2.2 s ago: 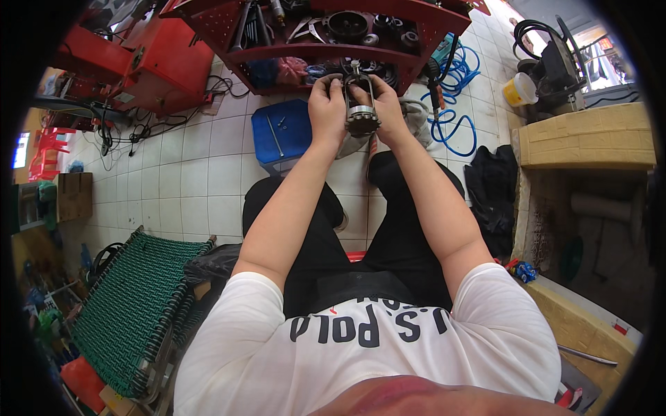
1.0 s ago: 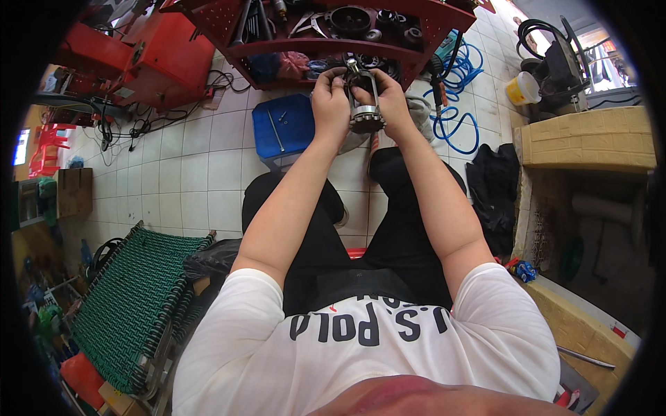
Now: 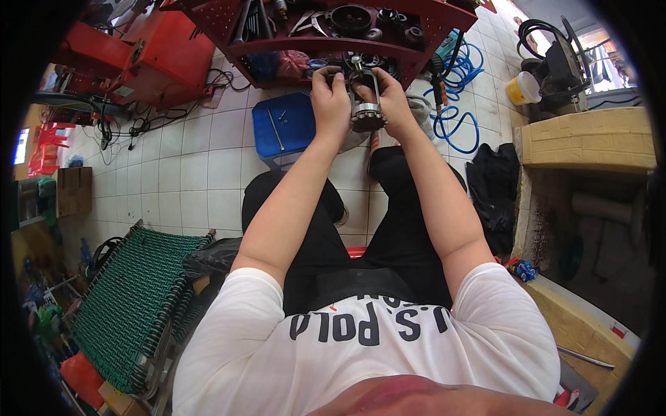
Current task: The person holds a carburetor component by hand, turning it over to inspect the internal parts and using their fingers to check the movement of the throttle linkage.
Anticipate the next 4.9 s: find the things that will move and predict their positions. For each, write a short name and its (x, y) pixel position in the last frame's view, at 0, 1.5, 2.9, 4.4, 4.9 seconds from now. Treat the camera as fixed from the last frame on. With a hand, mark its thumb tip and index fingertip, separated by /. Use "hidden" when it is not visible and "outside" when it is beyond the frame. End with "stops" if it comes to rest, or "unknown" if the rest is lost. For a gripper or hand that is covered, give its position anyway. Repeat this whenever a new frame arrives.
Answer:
metal linkage assembly with toothed gear: (364, 97) (378, 87) stops
left hand: (338, 74)/(338, 72) (355, 73)/(354, 68) stops
right hand: (353, 89)/(355, 77) (370, 74)/(370, 71) stops

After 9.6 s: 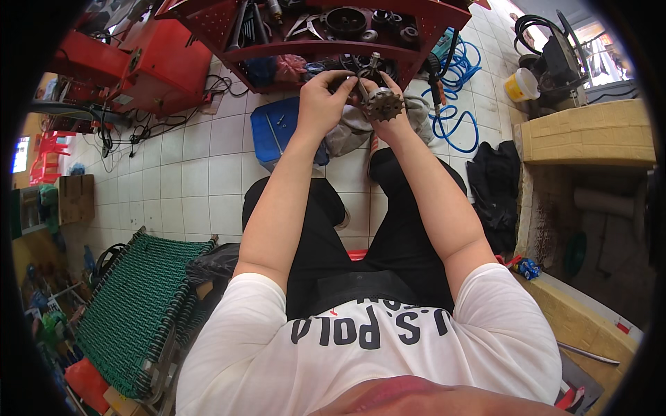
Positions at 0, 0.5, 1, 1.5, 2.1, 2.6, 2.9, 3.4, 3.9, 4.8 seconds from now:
metal linkage assembly with toothed gear: (377, 90) (379, 91) (377, 92) (376, 90) (376, 90) (375, 91) (377, 91) (361, 99) (370, 95) (372, 101)
left hand: (355, 80)/(355, 77) (355, 82)/(353, 75) (353, 77)/(350, 82) (354, 82)/(354, 76) (354, 82)/(352, 80) (353, 80)/(351, 80) (354, 81)/(353, 79) (346, 82)/(348, 80) (348, 83)/(349, 78) (348, 93)/(348, 90)

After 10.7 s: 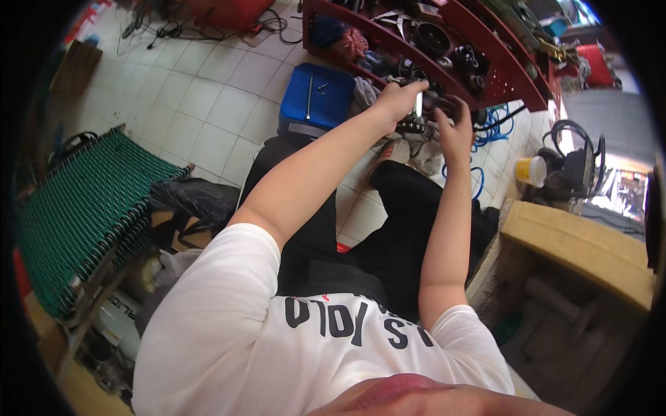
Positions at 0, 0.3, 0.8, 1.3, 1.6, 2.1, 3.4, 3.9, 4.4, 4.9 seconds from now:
metal linkage assembly with toothed gear: (415, 107) (403, 76) (403, 71) (413, 80) (418, 86) (408, 87) (387, 70) (414, 90) (408, 85) (417, 91)
small silver bolt: (323, 86) (323, 86) (323, 86) hidden hidden hidden hidden hidden hidden (441, 87)
left hand: (425, 84)/(427, 93) (385, 45)/(402, 55) (390, 45)/(406, 55) (397, 54)/(415, 63) (401, 56)/(420, 66) (399, 58)/(417, 69) (389, 44)/(391, 50) (426, 89)/(409, 80) (415, 64)/(423, 77) (420, 69)/(423, 85)
right hand: (436, 110)/(447, 98) (406, 121)/(405, 117) (328, 97)/(333, 85) (328, 96)/(327, 89) (335, 99)/(334, 91) (333, 100)/(332, 90) (409, 74)/(410, 70) (445, 98)/(451, 99) (438, 93)/(444, 94) (430, 89)/(439, 93)

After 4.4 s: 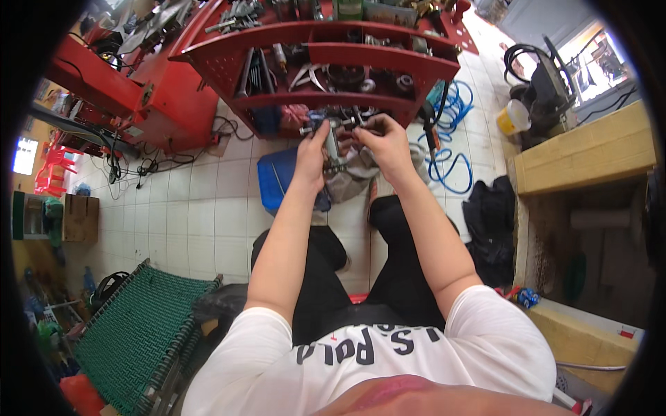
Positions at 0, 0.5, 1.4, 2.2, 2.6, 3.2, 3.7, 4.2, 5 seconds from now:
metal linkage assembly with toothed gear: (332, 141) (340, 143) (344, 145) (346, 144) (343, 142) (342, 143) (340, 142) (335, 133) (338, 131)
left hand: (325, 121)/(341, 125) (330, 123)/(344, 132) (335, 126)/(341, 132) (338, 131)/(339, 128) (341, 133)/(340, 129) (340, 135)/(334, 133) (337, 133)/(334, 132) (338, 132)/(335, 129) (342, 136)/(340, 136)
right hand: (358, 131)/(365, 127) (347, 135)/(358, 131) (355, 130)/(364, 131) (359, 127)/(368, 128) (357, 130)/(365, 130) (350, 133)/(357, 133) (346, 134)/(353, 136) (348, 137)/(352, 128) (344, 135)/(355, 135)

